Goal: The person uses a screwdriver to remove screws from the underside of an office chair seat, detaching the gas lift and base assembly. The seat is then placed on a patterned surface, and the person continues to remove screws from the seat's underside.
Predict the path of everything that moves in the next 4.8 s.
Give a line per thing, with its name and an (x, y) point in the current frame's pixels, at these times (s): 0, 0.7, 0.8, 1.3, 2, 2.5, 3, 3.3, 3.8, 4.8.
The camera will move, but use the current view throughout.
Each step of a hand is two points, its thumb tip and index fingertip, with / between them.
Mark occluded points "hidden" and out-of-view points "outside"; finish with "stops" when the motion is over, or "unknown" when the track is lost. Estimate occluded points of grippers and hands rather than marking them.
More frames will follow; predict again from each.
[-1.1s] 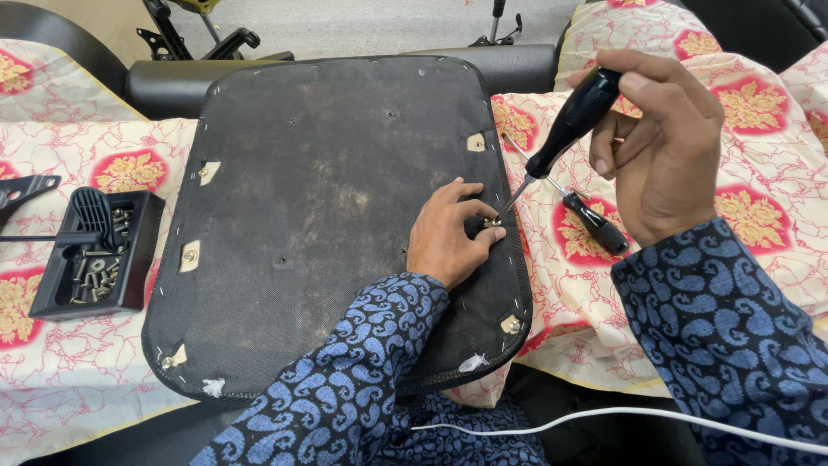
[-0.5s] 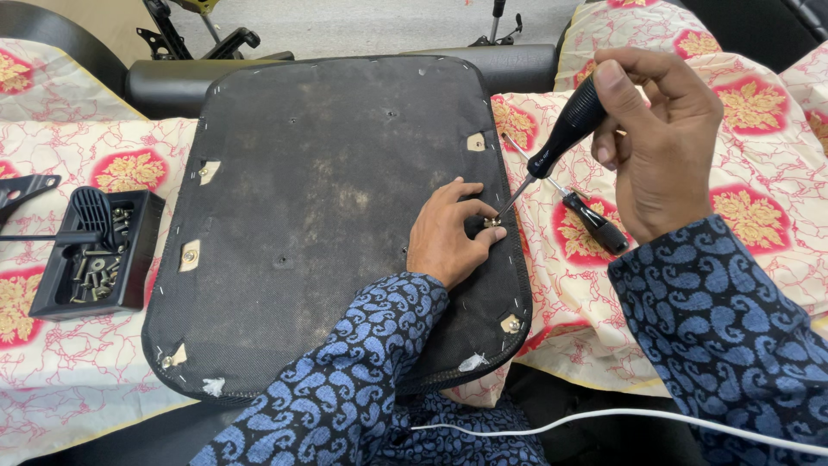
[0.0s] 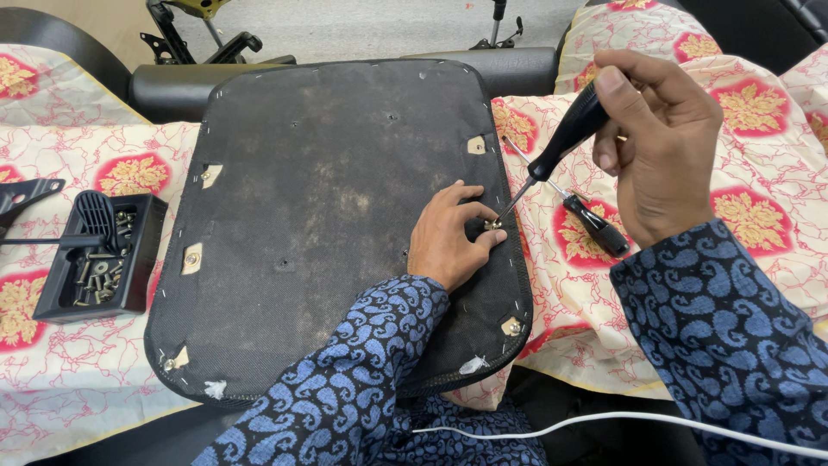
right hand: (612, 71)/(601, 57) (642, 95)/(610, 70) (634, 73)/(602, 62) (619, 64)/(602, 49) (608, 90)/(602, 58) (622, 79)/(599, 54) (631, 85)/(604, 65) (613, 76)/(603, 62) (611, 72)/(601, 57) (608, 79)/(600, 57)

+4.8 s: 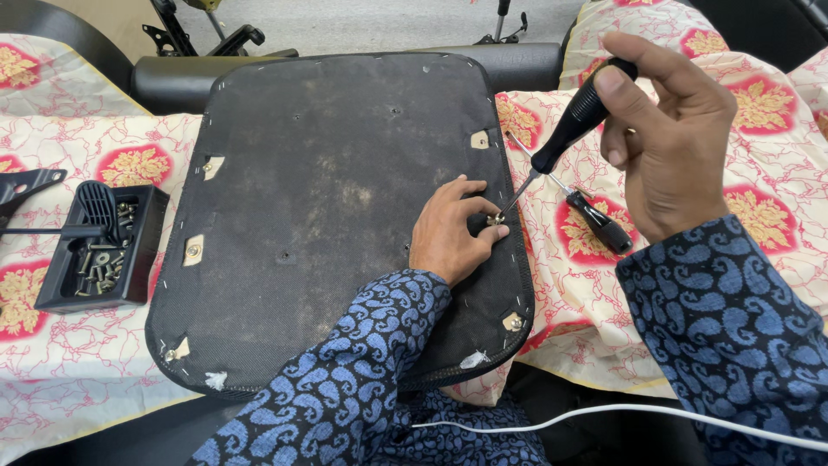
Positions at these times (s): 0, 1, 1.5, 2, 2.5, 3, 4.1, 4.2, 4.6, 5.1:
right hand: (613, 73)/(606, 50) (624, 68)/(613, 44) (617, 69)/(611, 36) (635, 68)/(608, 43) (633, 70)/(603, 58) (631, 69)/(602, 55) (608, 67)/(602, 51) (613, 74)/(604, 41) (609, 62)/(603, 50) (622, 76)/(608, 54)

